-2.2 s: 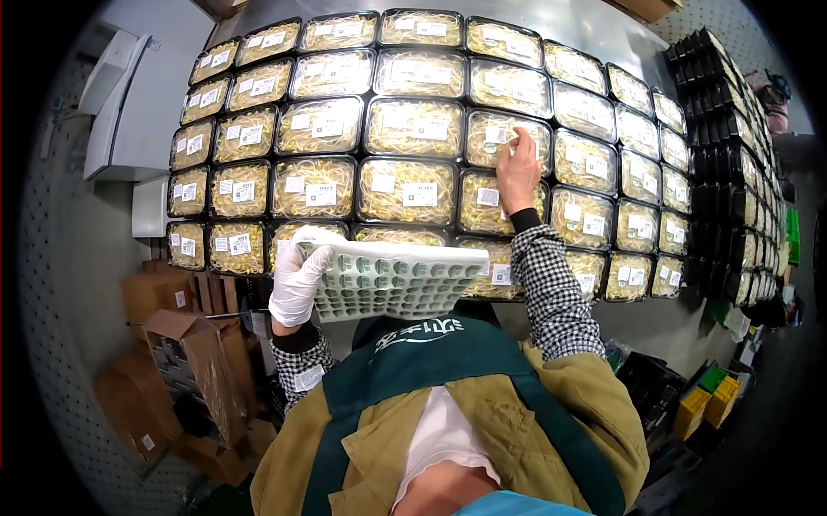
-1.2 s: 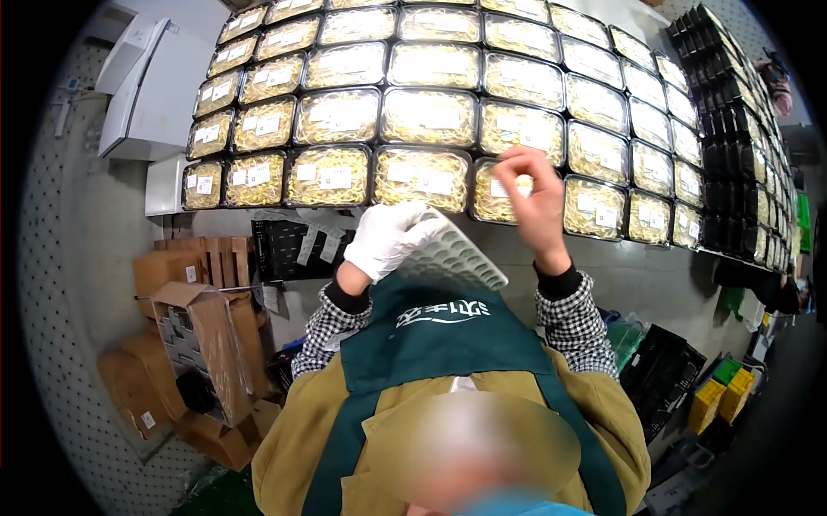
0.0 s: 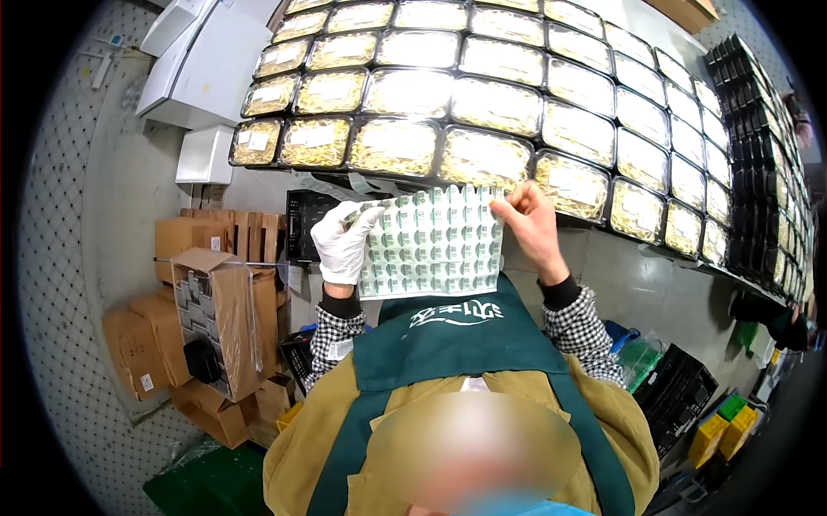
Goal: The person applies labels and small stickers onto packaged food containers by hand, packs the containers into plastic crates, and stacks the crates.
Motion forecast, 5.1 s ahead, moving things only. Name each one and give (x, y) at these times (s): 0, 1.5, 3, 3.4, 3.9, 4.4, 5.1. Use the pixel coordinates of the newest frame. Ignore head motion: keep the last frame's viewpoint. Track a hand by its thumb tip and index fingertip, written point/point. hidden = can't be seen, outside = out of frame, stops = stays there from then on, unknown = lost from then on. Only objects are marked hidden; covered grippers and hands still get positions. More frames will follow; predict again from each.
sheet of small green stickers: (430, 243) (348, 153) (387, 96) (383, 98) (384, 82) (362, 74) (325, 129)
left hand: (378, 211)/(372, 205) (295, 135)/(292, 136) (338, 78)/(338, 86) (331, 85)/(329, 92) (330, 76)/(331, 82) (317, 73)/(317, 81) (274, 113)/(284, 125)
right hand: (496, 206)/(504, 198) (494, 85)/(502, 80) (502, 14)/outside outside outside (361, 19)/(356, 20) (406, 6)/outside

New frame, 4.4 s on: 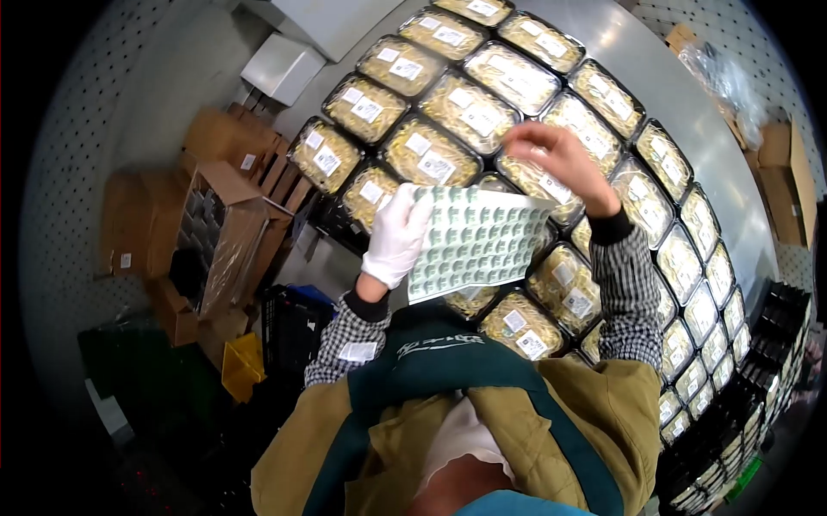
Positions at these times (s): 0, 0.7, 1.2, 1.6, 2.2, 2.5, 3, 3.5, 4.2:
sheet of small green stickers: (476, 240) (403, 272) (376, 265) (363, 278) (339, 283) (322, 309) (320, 320) (309, 296) (294, 297)
left hand: (428, 199)/(422, 203) (356, 209)/(361, 221) (323, 210)/(332, 217) (338, 234)/(334, 227) (319, 254)/(322, 239) (330, 274)/(329, 259) (307, 292)/(310, 279) (278, 267)/(278, 255) (260, 263)/(260, 258)
right hand: (520, 150)/(512, 137) (572, 122)/(597, 112) (575, 146)/(598, 140) (534, 173)/(554, 163) (492, 223)/(501, 226) (329, 267)/(331, 258) (437, 274)/(442, 276) (370, 293)/(376, 286) (341, 286)/(351, 268)

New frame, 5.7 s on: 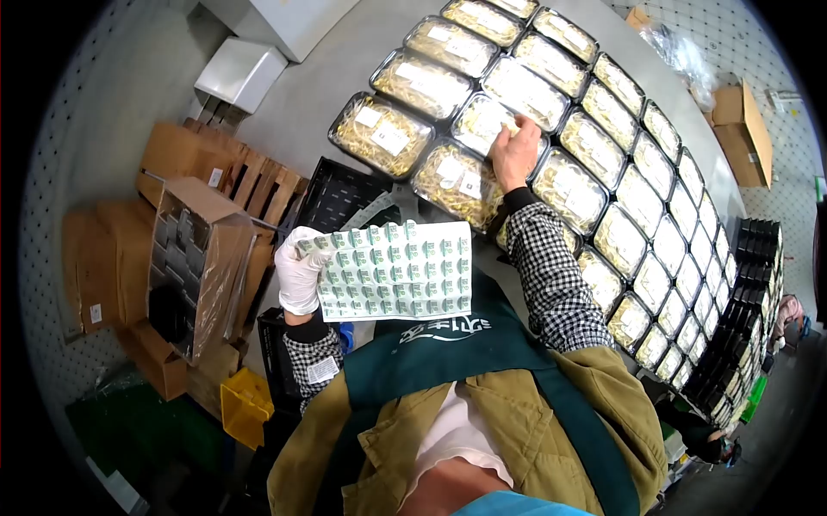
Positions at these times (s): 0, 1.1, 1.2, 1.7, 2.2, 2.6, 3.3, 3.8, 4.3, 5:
sheet of small green stickers: (394, 271) (478, 164) (485, 157) (501, 111) (510, 72) (500, 39) (461, 97) (475, 121) (433, 104) (364, 198)
left hand: (331, 248)/(319, 240) (403, 142)/(402, 141) (400, 144)/(399, 145) (391, 149)/(390, 148) (385, 149)/(384, 147) (393, 141)/(394, 138) (404, 113)/(395, 115) (380, 130)/(386, 151) (355, 179)/(362, 194) (343, 220)/(336, 217)
right hand: (504, 126)/(518, 118) (481, 135)/(479, 127) (519, 78)/(515, 75) (550, 55)/(561, 40) (562, 30)/(574, 24) outside (442, 92)/(421, 72) (442, 66)/(434, 60) (474, 12)/outside (442, 38)/(455, 30)

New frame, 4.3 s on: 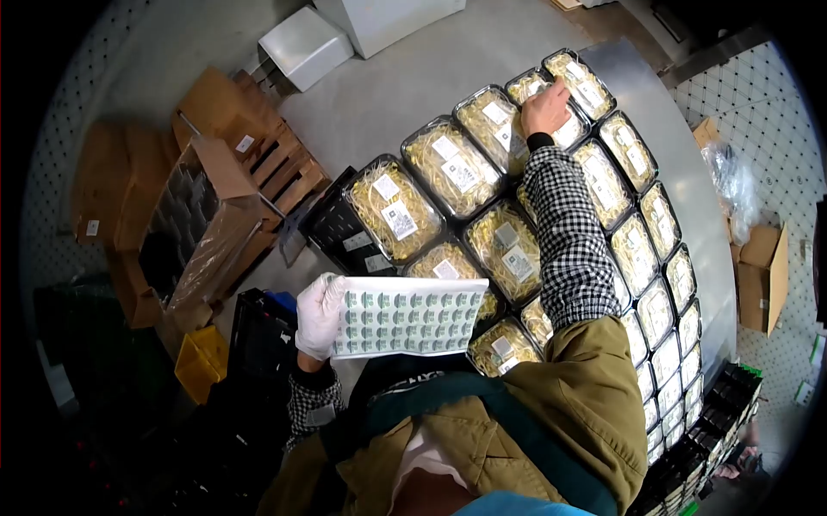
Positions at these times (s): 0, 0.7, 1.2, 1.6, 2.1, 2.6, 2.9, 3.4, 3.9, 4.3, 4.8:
sheet of small green stickers: (408, 316) (322, 371) (286, 374) (286, 385) (293, 437) (208, 384) (158, 274) (152, 242) hidden hidden hidden
pair of black bean sprout trays: (421, 190) (421, 190) (421, 190) (421, 190) (421, 190) (421, 190) (421, 190) (421, 190) (421, 190) (424, 186) (401, 277)
left hand: (342, 279)/(346, 292) (320, 315)/(316, 307) (299, 326)/(293, 312) (290, 335)/(287, 322) (295, 381)/(293, 379) (213, 355)/(218, 352) (170, 279)/(172, 271) (277, 211)/(270, 197) (400, 121)/(398, 117) (413, 120)/(395, 113) (386, 157)/(364, 134)
right hand: (543, 98)/(560, 82) (495, 125)/(513, 119) (444, 162)/(453, 163) (273, 338)/(267, 324) (379, 211)/(387, 208) (387, 199)/(405, 189) (337, 276)/(348, 267) (356, 397)/(359, 392) (457, 495)/(459, 493) (437, 481)/(438, 479) outside/(545, 515)

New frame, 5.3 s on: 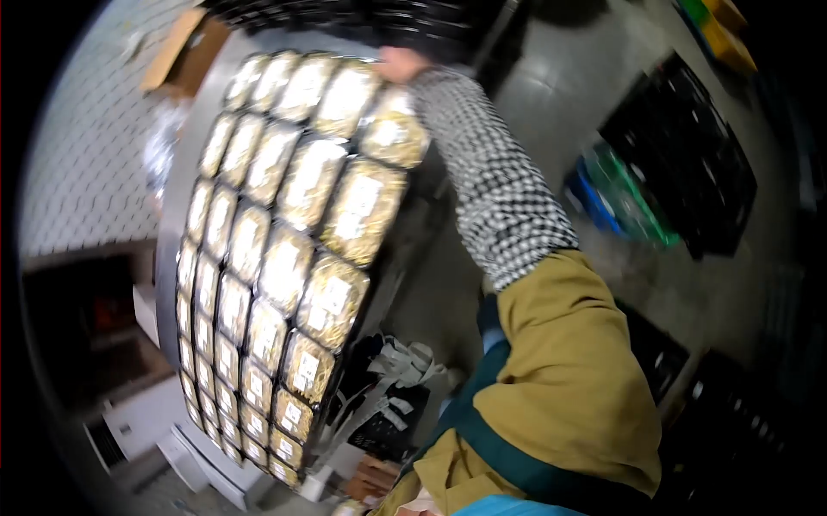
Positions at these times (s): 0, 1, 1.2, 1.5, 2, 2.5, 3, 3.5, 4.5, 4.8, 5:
pair of black bean sprout trays: (345, 497) (581, 372) (610, 378) (623, 365) (648, 349) (632, 339) (619, 333) stops
pair of black bean sprout trays: (375, 114) (619, 384) (644, 362) (647, 353) (647, 353) (632, 347) (636, 349) (651, 350) stops
pair of black bean sprout trays: (336, 196) hidden hidden hidden hidden hidden hidden hidden (333, 197) (331, 201) (320, 210)
left hand: (366, 418)/(358, 417) (586, 344)/(584, 339) (620, 353)/(618, 350) (637, 344)/(636, 340) (619, 372)/(629, 363) (618, 356)/(611, 336) (600, 339)/(595, 333) (595, 385)/(601, 370) (263, 470)/(263, 478) (270, 458)/(265, 456) (253, 470)/(260, 474)
right hand: (372, 70)/(379, 62) (616, 405)/(616, 405) (638, 379)/(639, 381) (638, 376)/(636, 374) (620, 351)/(607, 350) (655, 363)/(650, 367) (656, 366)/(655, 365) (602, 370)/(604, 364) (332, 142)/(337, 126) (330, 139)/(340, 132) (317, 131)/(324, 121)

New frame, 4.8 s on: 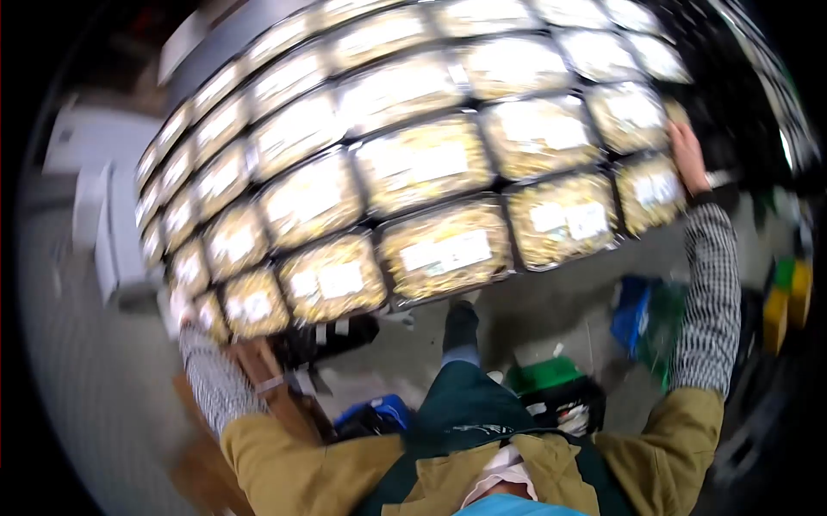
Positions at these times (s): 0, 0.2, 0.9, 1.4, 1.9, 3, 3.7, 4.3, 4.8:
pair of black bean sprout trays: (200, 292) (195, 299) (377, 451) (595, 445) (586, 437) (592, 444) hidden hidden hidden
pair of black bean sprout trays: (640, 155) (663, 164) (589, 479) (582, 459) (581, 459) (591, 481) hidden hidden hidden
pair of black bean sprout trays: (244, 272) (244, 272) hidden hidden hidden hidden (252, 266) (232, 422) (377, 487)
pair of black bean sprout trays: (549, 177) (549, 177) hidden hidden hidden hidden (551, 173) (604, 283) (381, 451)
left hand: (194, 288)/(189, 281) (163, 290)/(167, 299) (359, 416)/(343, 410) (598, 441)/(602, 439) (561, 432)/(563, 430) (504, 420)/(505, 408) (218, 268)/(219, 266) (212, 413)/(213, 413) (363, 496)/(365, 493)
right hand: (672, 125)/(667, 125) (712, 136)/(712, 135) (599, 465)/(603, 466) (560, 457)/(563, 454) (570, 462)/(580, 472) (582, 445)/(582, 441) (597, 147)/(612, 143) (687, 190)/(696, 161) (356, 440)/(353, 430)

